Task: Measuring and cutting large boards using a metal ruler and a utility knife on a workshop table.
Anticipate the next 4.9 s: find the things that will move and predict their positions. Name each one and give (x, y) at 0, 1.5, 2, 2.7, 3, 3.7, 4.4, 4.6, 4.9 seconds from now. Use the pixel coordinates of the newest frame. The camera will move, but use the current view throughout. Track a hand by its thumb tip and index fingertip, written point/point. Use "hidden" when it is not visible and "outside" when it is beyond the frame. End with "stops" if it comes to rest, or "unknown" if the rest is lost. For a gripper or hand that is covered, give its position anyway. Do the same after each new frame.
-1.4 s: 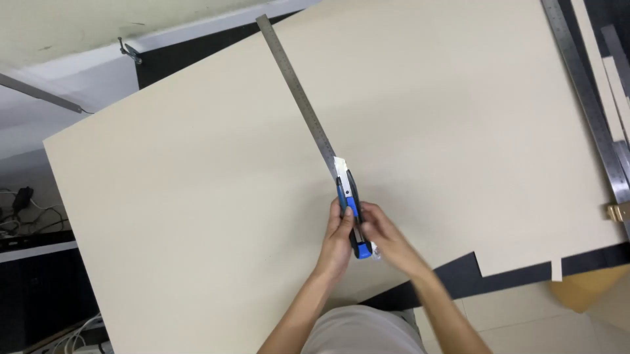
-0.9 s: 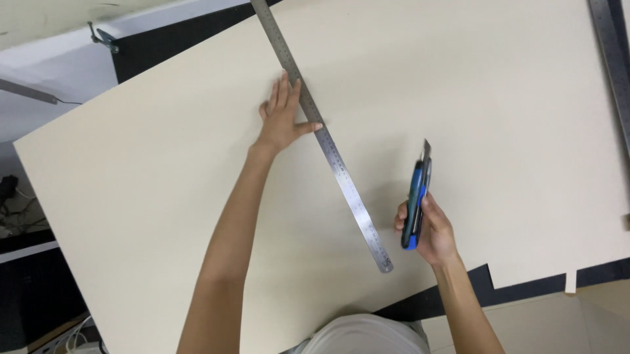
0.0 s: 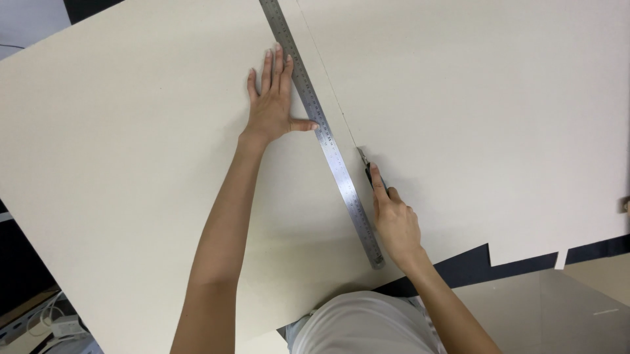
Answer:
long steel ruler: (321, 126) (327, 109) (329, 110) (327, 112) (328, 115) (329, 117) (326, 109) (326, 107) (328, 112)
blue and black utility knife: (375, 179) (376, 188) (377, 187) (381, 160) (379, 113) outside (321, 63) (325, 72) (308, 20)
left hand: (318, 131)/(287, 57) (329, 123)/(299, 50) (330, 124)/(300, 50) stops
right hand: (378, 198)/(375, 168) (392, 213)/(366, 174) (387, 209)/(368, 173) (385, 178)/(380, 154) (391, 115)/(394, 114) outside (335, 81)/(324, 52) (339, 91)/(329, 64) (317, 41)/(308, 1)

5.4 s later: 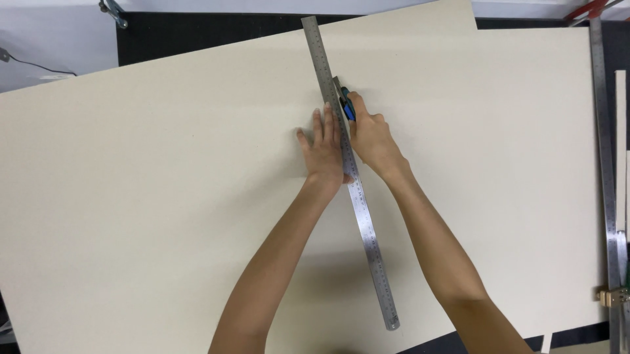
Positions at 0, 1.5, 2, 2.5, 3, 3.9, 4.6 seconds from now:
blue and black utility knife: (348, 106) (381, 224) (339, 47) (342, 83) (393, 175) (353, 136) (336, 48)
right hand: (354, 122)/(349, 94) (406, 259)/(380, 220) (351, 61)/(340, 32) (345, 85)/(335, 66) (395, 178)/(381, 162) (352, 147)/(349, 121) (340, 56)/(336, 29)

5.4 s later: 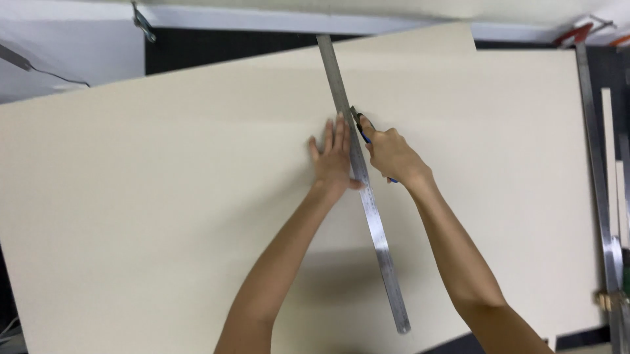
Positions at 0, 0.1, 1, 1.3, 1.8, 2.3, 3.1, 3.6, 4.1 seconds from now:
long steel ruler: (363, 185) (363, 181) (362, 179) (361, 181) (361, 187) (362, 185) (359, 179) (363, 202) (391, 305)
blue and black utility knife: (366, 134) (369, 146) (406, 259) (432, 225) (344, 67) (344, 79) (391, 216) (404, 243) (469, 344)
left hand: (361, 189)/(345, 126) (360, 187)/(346, 124) (360, 192)/(344, 122) (359, 194)/(342, 125) (358, 192)/(343, 126) (358, 190)/(342, 126) (356, 189)/(343, 124) (358, 211)/(346, 145) (386, 318)/(368, 254)
right hand: (369, 146)/(363, 128) (372, 159)/(364, 137) (424, 295)/(400, 251) (443, 236)/(424, 208) (351, 78)/(348, 54) (351, 93)/(347, 75) (401, 243)/(386, 213) (417, 264)/(407, 238) (465, 353)/(462, 330)

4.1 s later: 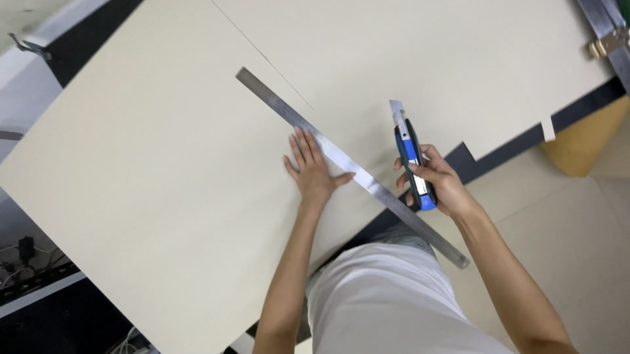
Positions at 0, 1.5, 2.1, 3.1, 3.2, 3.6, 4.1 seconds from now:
blue and black utility knife: (412, 157) (413, 219) (414, 210) (427, 233) (424, 222) (318, 117) (424, 231)
left hand: (353, 180)/(308, 133) (363, 187)/(318, 135) stops
right hand: (410, 165)/(405, 150) (424, 237)/(400, 213) (427, 230)/(405, 207) (440, 256)/(419, 228) (443, 241)/(424, 219) (338, 134)/(319, 109) (441, 254)/(417, 230)

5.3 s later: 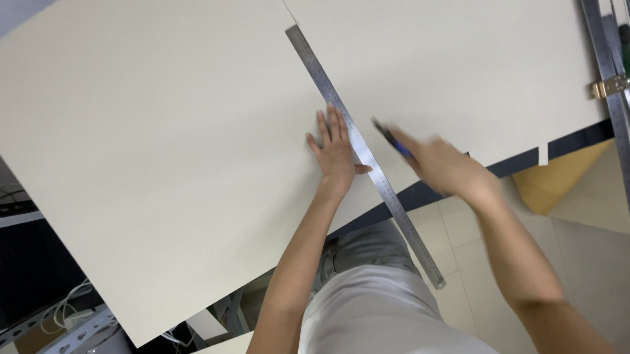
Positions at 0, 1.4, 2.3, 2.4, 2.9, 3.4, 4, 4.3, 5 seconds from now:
long steel ruler: (365, 155) (370, 165) (367, 160) (368, 163) (326, 151) (318, 147) (314, 145) (313, 144) (321, 150)
blue and black utility knife: (397, 144) (323, 61) (429, 169) (391, 118) (322, 49) (304, 26) (315, 49) (370, 140) (513, 20)
left hand: (368, 173)/(339, 113) (369, 175)/(341, 115) (370, 174)/(338, 115) (369, 174)/(339, 114) (307, 138)/(280, 110) (297, 132)/(274, 112) (297, 132)/(274, 111) (296, 131)/(274, 111) (292, 128)/(273, 109)
right hand: (406, 157)/(389, 133) (336, 79)/(323, 53) (437, 182)/(424, 159) (397, 143)/(388, 109) (335, 74)/(325, 44) (319, 52)/(306, 22) (331, 62)/(311, 45) (384, 151)/(368, 137) (486, 46)/(510, 43)

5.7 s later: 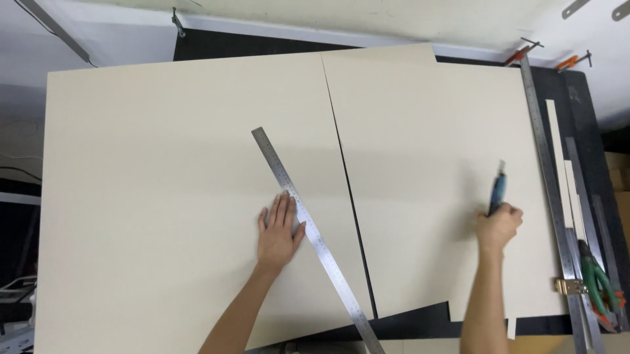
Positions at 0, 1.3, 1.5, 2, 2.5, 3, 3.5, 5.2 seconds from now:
long steel ruler: (317, 241) (302, 210) (301, 208) (300, 209) (303, 212) (317, 239) (324, 253) (498, 232)
blue and black utility knife: (497, 192) (328, 63) (326, 59) (331, 57) (332, 71) (495, 178) (524, 212) (519, 320)
smaller cream board piece: (408, 177) (404, 160) (404, 160) (404, 160) (404, 160) (411, 175) (416, 178) (483, 218)
left hand: (304, 223)/(292, 199) (306, 222)/(293, 197) (306, 221)/(293, 197) (305, 223)/(292, 198) (304, 221)/(291, 196) (304, 222)/(292, 197) (299, 224)/(288, 198) outside
right hand: (484, 213)/(500, 208) (341, 75)/(329, 57) (344, 66)/(326, 55) (337, 67)/(334, 48) (347, 72)/(330, 68) (473, 186)/(493, 197) (493, 223)/(508, 227) (479, 335)/(505, 334)

